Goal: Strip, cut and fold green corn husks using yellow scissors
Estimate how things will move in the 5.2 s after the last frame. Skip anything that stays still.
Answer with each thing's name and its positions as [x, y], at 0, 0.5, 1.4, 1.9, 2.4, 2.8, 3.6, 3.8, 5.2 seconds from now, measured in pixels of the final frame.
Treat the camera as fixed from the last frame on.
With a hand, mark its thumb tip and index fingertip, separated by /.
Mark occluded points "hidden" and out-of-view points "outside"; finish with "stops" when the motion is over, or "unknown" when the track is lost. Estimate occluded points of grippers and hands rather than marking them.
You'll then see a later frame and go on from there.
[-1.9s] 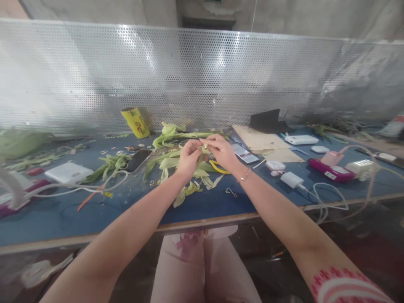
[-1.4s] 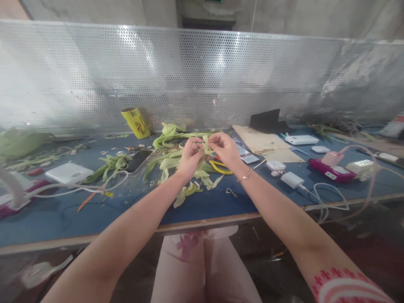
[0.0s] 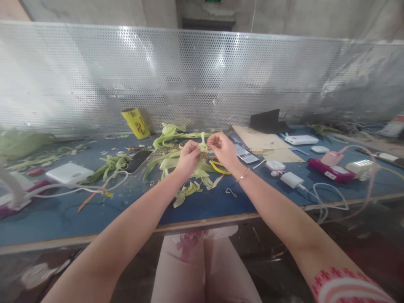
right hand: [208, 144]/[210, 141] [210, 143]/[210, 139] [207, 144]/[206, 144] [204, 150]/[206, 150] [206, 152]/[208, 154] [206, 148]/[206, 148] [206, 150]/[208, 151] [205, 150]/[208, 150] [203, 150]/[192, 141]

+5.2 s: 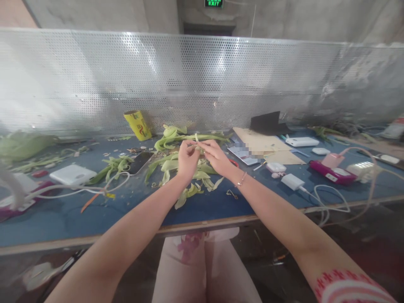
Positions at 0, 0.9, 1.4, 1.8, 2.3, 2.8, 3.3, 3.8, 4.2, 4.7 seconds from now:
small folded green corn husk: [198, 146] [201, 148] [206, 150] stops
left hand: [201, 151]/[196, 145] [204, 151]/[198, 146] [207, 154]/[202, 153] [210, 152]/[204, 153] [211, 156]/[207, 154] [210, 155]/[204, 154] [207, 153]/[198, 155] [205, 152]/[201, 152] stops
right hand: [204, 152]/[193, 143] [207, 148]/[204, 150] [206, 147]/[204, 141] [208, 148]/[205, 147] [205, 151]/[203, 153] [205, 151]/[206, 151] [204, 150]/[204, 151] [206, 150]/[207, 150] stops

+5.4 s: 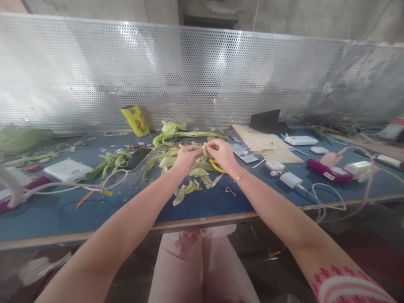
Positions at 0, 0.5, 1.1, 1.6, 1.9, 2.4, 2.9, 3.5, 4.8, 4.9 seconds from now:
right hand: [206, 148]/[205, 148] [209, 144]/[206, 143] [211, 146]/[206, 140] [210, 141]/[208, 143] [210, 141]/[209, 143] [211, 141]/[216, 150] [211, 145]/[214, 151] [216, 140]/[218, 147] [212, 142]/[213, 148] [212, 142]/[212, 147]

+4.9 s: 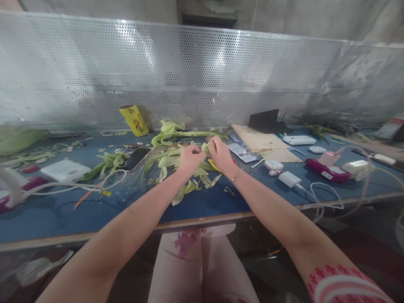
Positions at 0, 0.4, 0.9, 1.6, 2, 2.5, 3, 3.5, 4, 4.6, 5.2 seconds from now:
left hand: [203, 154]/[199, 156] [204, 155]/[200, 156] [203, 155]/[200, 153] [206, 154]/[204, 154] [210, 148]/[205, 153] [207, 147]/[204, 152] [202, 147]/[201, 151] [201, 150]/[198, 154] [199, 153]/[200, 154] [203, 150]/[199, 157] [196, 154]/[195, 159]
right hand: [211, 142]/[211, 147] [210, 143]/[210, 148] [211, 142]/[211, 146] [212, 140]/[212, 146] [213, 138]/[212, 146] [213, 144]/[211, 144] [209, 149]/[207, 137] [209, 150]/[207, 139] [209, 152]/[204, 143] stops

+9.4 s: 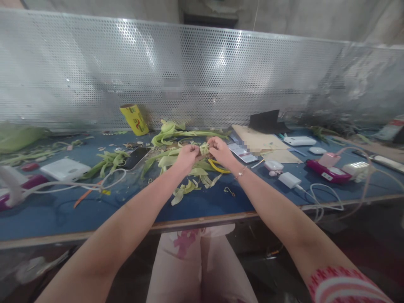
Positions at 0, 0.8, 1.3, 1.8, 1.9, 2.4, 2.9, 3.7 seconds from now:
left hand: [201, 149]/[199, 150] [194, 145]/[195, 146] [192, 145]/[194, 145] [195, 146]/[197, 146] [195, 146]/[198, 146] [195, 145]/[198, 146] [199, 148]/[202, 149] [198, 147]/[200, 147]
right hand: [210, 151]/[208, 145] [207, 149]/[208, 141] [207, 145]/[205, 144] [208, 140]/[208, 142] [209, 139]/[210, 141] [204, 142]/[205, 146] [209, 140]/[210, 144] [213, 137]/[211, 141]

